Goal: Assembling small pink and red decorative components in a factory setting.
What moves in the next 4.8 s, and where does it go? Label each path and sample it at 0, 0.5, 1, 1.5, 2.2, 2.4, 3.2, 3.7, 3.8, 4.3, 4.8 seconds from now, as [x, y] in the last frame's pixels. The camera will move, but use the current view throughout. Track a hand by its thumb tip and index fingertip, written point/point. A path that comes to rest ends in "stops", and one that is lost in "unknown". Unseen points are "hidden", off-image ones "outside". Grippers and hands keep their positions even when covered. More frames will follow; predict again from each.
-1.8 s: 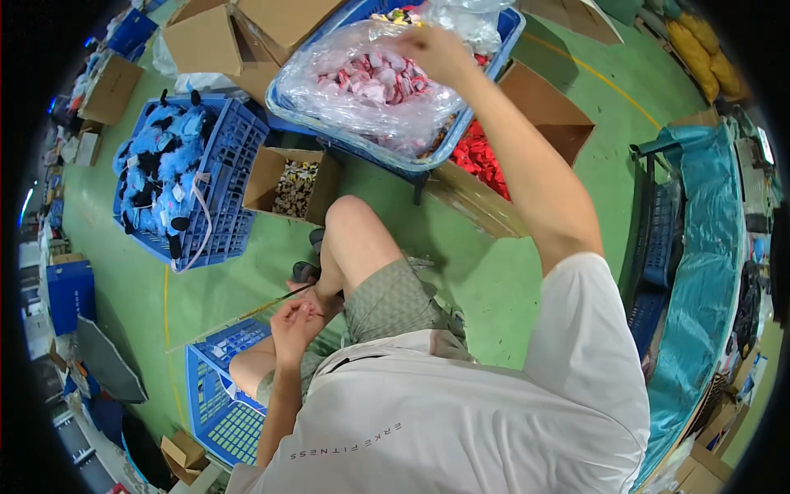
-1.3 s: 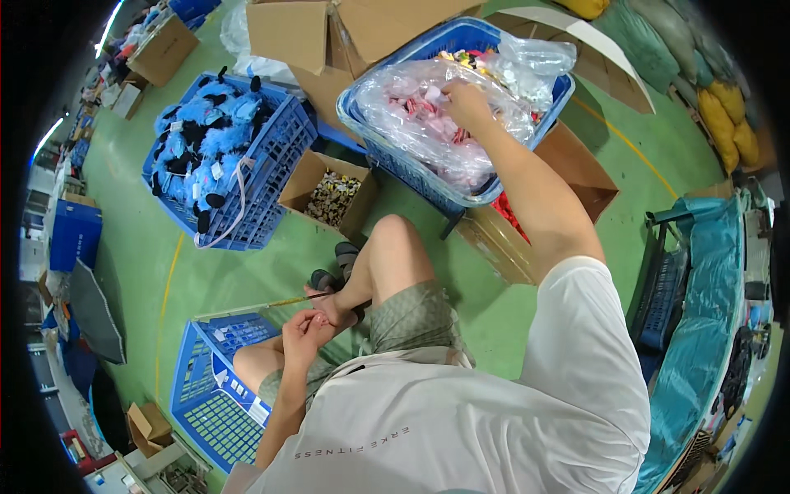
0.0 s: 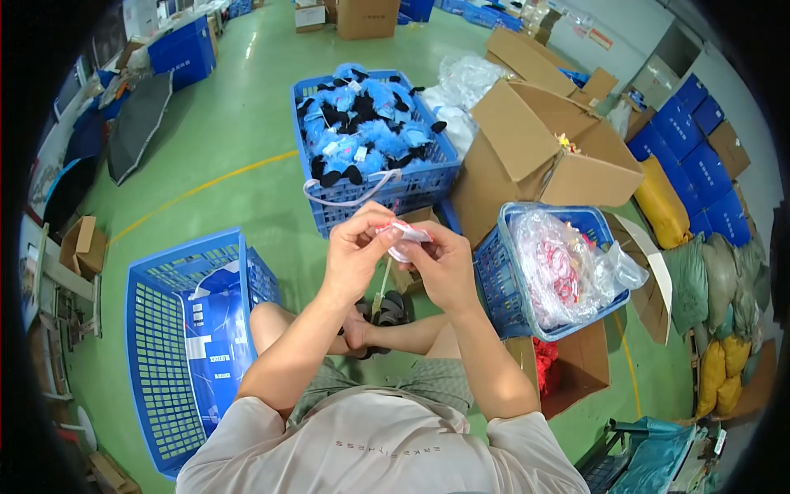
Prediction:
small red and white fabric piece: [405, 237] [381, 240] [392, 252] [394, 261] [395, 258] [389, 266] [385, 261] [376, 245] [374, 251] [373, 257] [374, 259]
left hand: [393, 232]/[397, 228] [375, 237]/[378, 233] [384, 249]/[388, 246] [390, 258]/[392, 255] [388, 268]/[391, 265] [379, 267]/[385, 257] [392, 263]/[401, 255] [364, 247]/[377, 244] [358, 243]/[372, 243] [393, 254]/[398, 256] [383, 258]/[388, 258]
right hand: [402, 247]/[400, 239] [386, 252]/[387, 248] [387, 262]/[386, 259] [386, 267]/[384, 261] [397, 273]/[400, 264] [392, 276]/[397, 261] [379, 274]/[378, 267] [376, 265]/[378, 260] [375, 260]/[375, 257] [375, 269]/[371, 266] [372, 272]/[368, 267]

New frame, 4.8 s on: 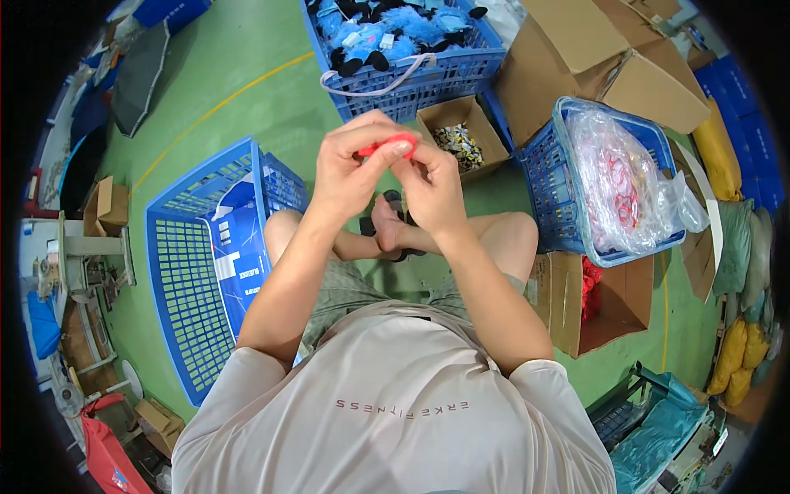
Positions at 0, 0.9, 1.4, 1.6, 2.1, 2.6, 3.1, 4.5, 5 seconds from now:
small red and white fabric piece: [393, 146] [404, 153] [410, 139] [440, 142] [447, 137] [410, 135] [407, 117] hidden hidden
left hand: [404, 144]/[411, 143] [395, 148]/[403, 148] [411, 155]/[416, 149] [430, 146]/[433, 145] [439, 140]/[433, 150] [394, 138]/[399, 132] [365, 134]/[374, 125] [447, 247]/[449, 248] [435, 243]/[438, 244]
right hand: [392, 163]/[387, 157] [424, 167]/[425, 164] [422, 151]/[421, 145] [441, 150]/[439, 139] [437, 148]/[434, 135] [421, 152]/[423, 148] [432, 133]/[431, 128] [609, 184]/[608, 176] [592, 194]/[589, 183]

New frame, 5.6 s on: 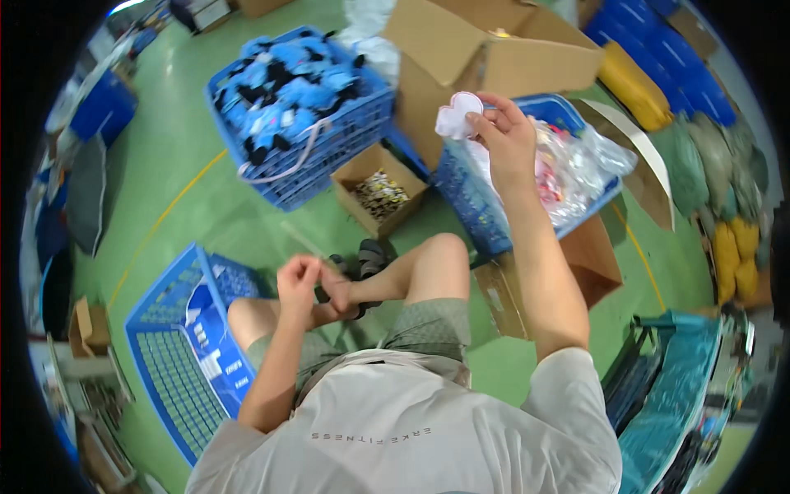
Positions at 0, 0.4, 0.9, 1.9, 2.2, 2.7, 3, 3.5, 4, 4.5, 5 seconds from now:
small red and white fabric piece: [458, 116] [278, 157] [277, 175] [285, 208] [284, 210] [306, 221] [305, 229] [303, 227] [306, 226] [288, 220] [287, 221]
left hand: [315, 265]/[320, 266] [271, 186]/[268, 169] [275, 182]/[270, 169] [275, 209]/[275, 203] [278, 210]/[278, 206] [295, 220]/[294, 218] [300, 224]/[300, 225] [287, 222]/[288, 214] [327, 236]/[333, 220] [278, 217]/[286, 213] [273, 218]/[280, 210]
right hand: [471, 120]/[478, 98] [284, 174]/[289, 156] [289, 190]/[292, 176] [289, 218]/[286, 211] [290, 220]/[288, 214] [301, 230]/[301, 229] [310, 232]/[306, 227] [299, 224]/[299, 209] [308, 241]/[306, 229] [293, 234]/[293, 222] [293, 235]/[290, 230]

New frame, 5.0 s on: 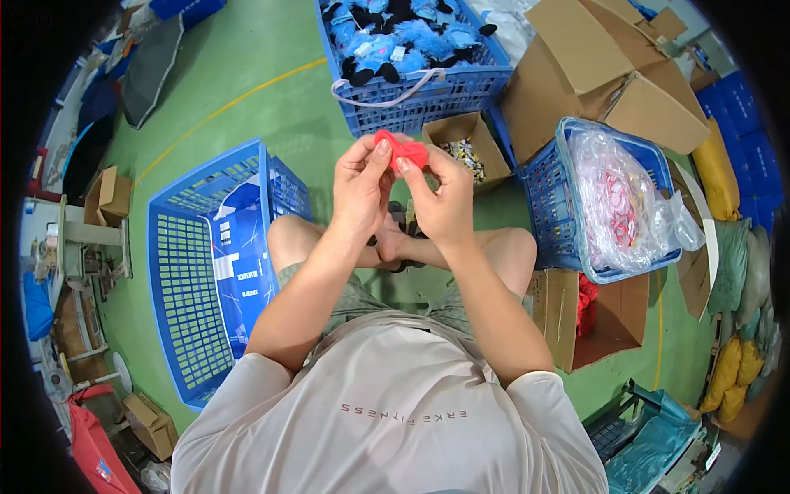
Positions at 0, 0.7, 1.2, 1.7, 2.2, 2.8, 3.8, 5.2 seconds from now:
small red and white fabric piece: [402, 151] [405, 153] [426, 158] [418, 157] [464, 156] [422, 157] [406, 153] hidden
left hand: [388, 142]/[399, 137] [417, 153]/[426, 150] [423, 160]/[427, 160] [414, 172]/[415, 172] [451, 154]/[453, 159] [414, 152]/[421, 152] [409, 157]/[416, 143] [433, 250]/[436, 250]
right hand: [404, 168]/[402, 162] [407, 171]/[404, 167] [440, 179]/[438, 171] [432, 163]/[426, 158] [459, 164]/[455, 151] [427, 165]/[430, 161] [430, 163]/[433, 161] [638, 203]/[639, 194]

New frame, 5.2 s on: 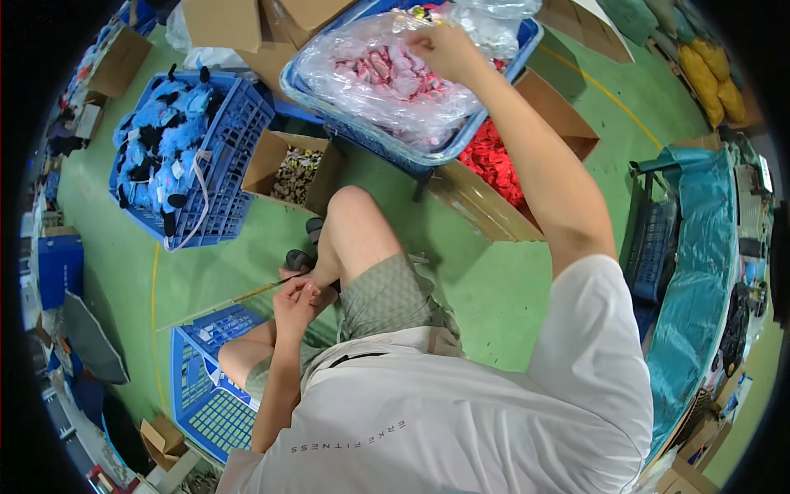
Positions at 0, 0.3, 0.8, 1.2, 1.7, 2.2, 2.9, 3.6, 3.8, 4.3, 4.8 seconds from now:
small red and white fabric piece: hidden hidden [339, 39] [122, 311] [136, 316] [155, 293] [159, 299] [183, 299] [190, 290] [182, 315] [188, 294]
left hand: [309, 286]/[312, 282] [294, 300]/[296, 295] [280, 289]/[285, 283] [142, 319]/[130, 297] [134, 318]/[127, 313] [149, 297]/[143, 295] [154, 307]/[150, 305] [179, 311]/[179, 311] [186, 303]/[187, 304] [172, 305]/[159, 287] [193, 302]/[181, 286]
right hand: [420, 45]/[414, 36] [404, 77]/[403, 76] [341, 14]/[329, 18] [132, 323]/[117, 316] [147, 319]/[135, 313] [161, 293]/[152, 290] [171, 302]/[165, 301] [198, 304]/[189, 302] [201, 297]/[191, 295] [177, 305]/[169, 296] [199, 305]/[195, 298]

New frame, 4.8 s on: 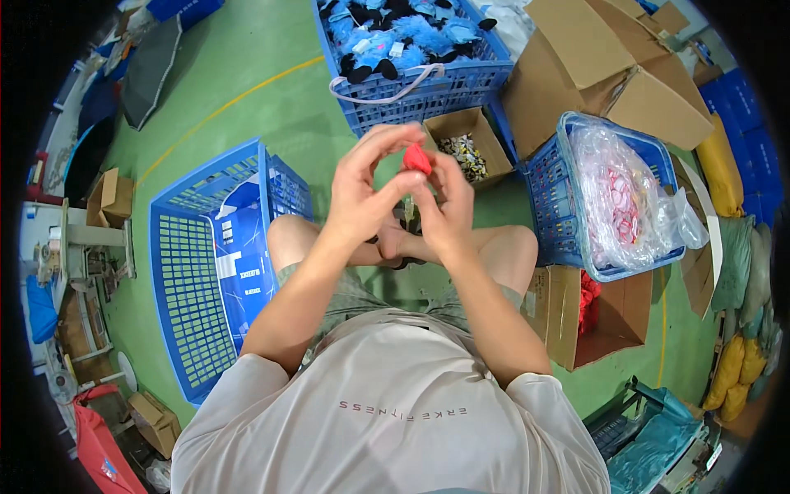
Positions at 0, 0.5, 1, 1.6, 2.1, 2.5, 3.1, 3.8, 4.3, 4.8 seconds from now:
small red and white fabric piece: [417, 161] [410, 148] [391, 138] [438, 147] [433, 156] [434, 160] [410, 158] [394, 158] [382, 151] [389, 141]
left hand: [418, 172]/[428, 149] [402, 151]/[409, 144] [381, 141]/[384, 141] [433, 161]/[432, 159] [417, 163]/[421, 161] [416, 161]/[422, 156] [401, 162]/[405, 160] [388, 156]/[393, 149] [362, 151]/[365, 141] [360, 133]/[373, 124]
right hand: [409, 177]/[412, 168] [401, 170]/[405, 164] [397, 167]/[399, 164] [437, 159]/[429, 155] [432, 170]/[427, 169] [434, 172]/[431, 170] [425, 175]/[427, 172] [419, 169]/[421, 164] [398, 166]/[399, 160] [409, 154]/[412, 151]

